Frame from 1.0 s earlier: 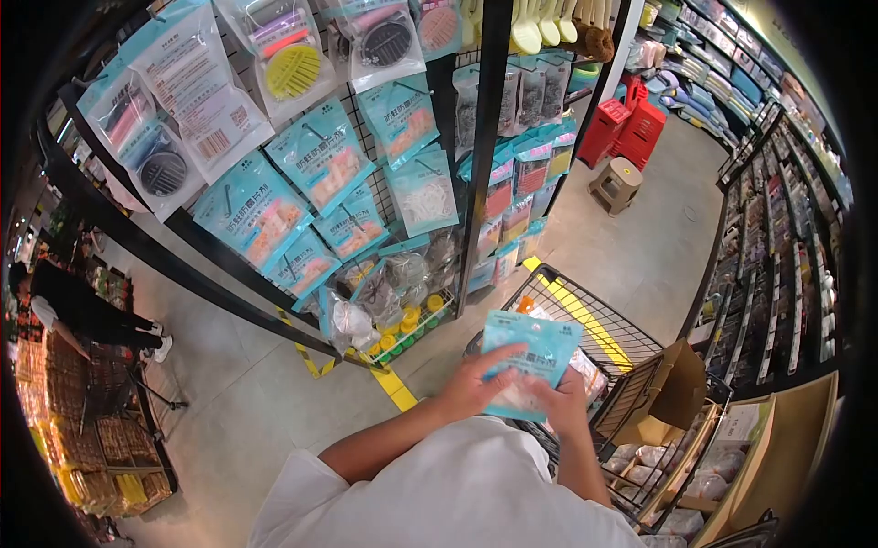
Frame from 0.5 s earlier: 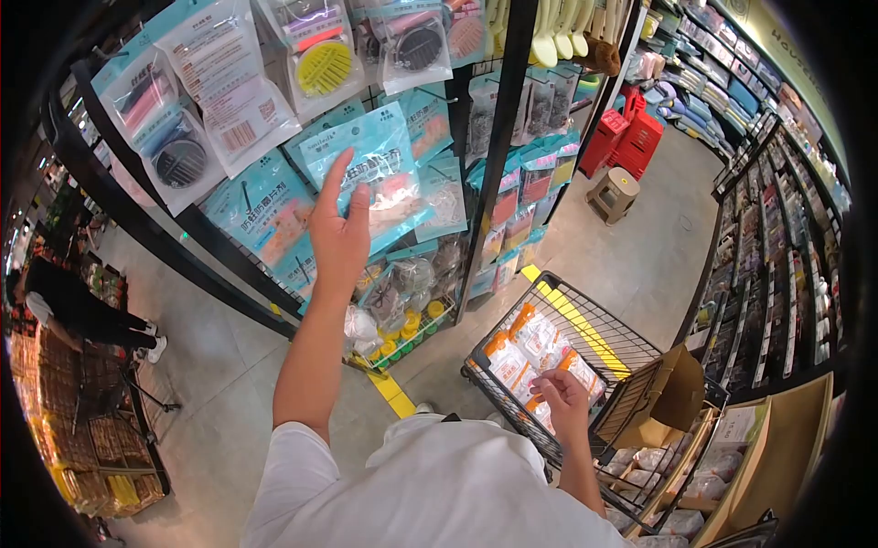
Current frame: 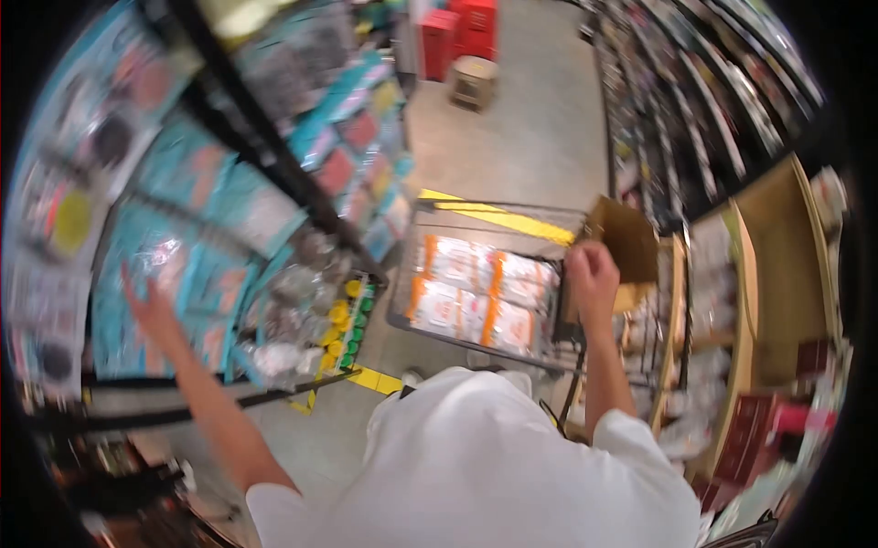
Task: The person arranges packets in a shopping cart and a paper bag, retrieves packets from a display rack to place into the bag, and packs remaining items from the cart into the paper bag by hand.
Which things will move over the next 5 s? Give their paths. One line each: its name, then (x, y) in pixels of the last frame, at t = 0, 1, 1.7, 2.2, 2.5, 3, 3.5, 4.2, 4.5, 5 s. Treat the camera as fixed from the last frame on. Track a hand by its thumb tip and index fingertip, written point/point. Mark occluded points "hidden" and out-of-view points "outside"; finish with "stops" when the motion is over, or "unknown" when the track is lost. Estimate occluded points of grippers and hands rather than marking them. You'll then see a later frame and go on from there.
teal moth-repellent packet: hidden hidden (415, 349) (181, 221) (200, 171) (193, 168) stops
left hand: (146, 277)/(125, 263) (382, 366)/(354, 344) (416, 378)/(395, 341) (181, 244)/(152, 212) (195, 189)/(170, 159) (196, 183)/(165, 162) (428, 338)/(426, 320) (435, 332)/(427, 330) (454, 327)/(438, 319) (441, 313)/(431, 308)
right hand: (579, 256)/(577, 253) (600, 263)/(598, 268) (444, 344)/(439, 333) (400, 386)/(399, 376) (426, 393)/(425, 386) (449, 376)/(447, 374) (522, 422)/(525, 426) (587, 385)/(592, 367) (581, 388)/(587, 366) (595, 381)/(608, 363)

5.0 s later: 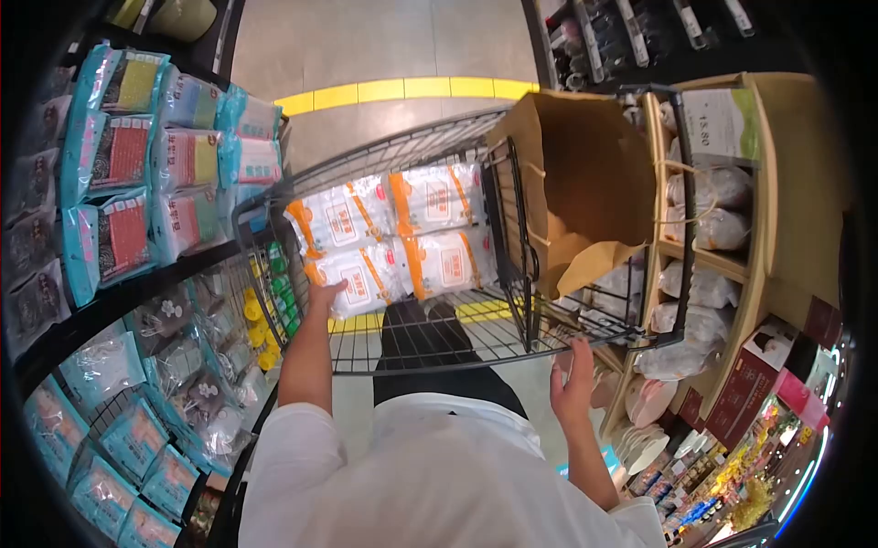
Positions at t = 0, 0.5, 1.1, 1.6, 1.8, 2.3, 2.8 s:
white and orange wipes pack: (358, 279) (359, 293) (657, 323) (567, 171) (554, 183) (562, 193) (562, 193)
left hand: (345, 279)/(333, 272) (315, 319)/(312, 305) (341, 399)/(350, 390) (371, 360)/(367, 357) (369, 361)/(367, 358) (375, 347)/(370, 344) (370, 331)/(366, 330)
right hand: (557, 366)/(572, 341) (482, 381)/(498, 352) (739, 408)/(778, 342) (596, 184)/(614, 162) (577, 204)/(591, 186) (549, 368)/(553, 362) (530, 398)/(527, 398)

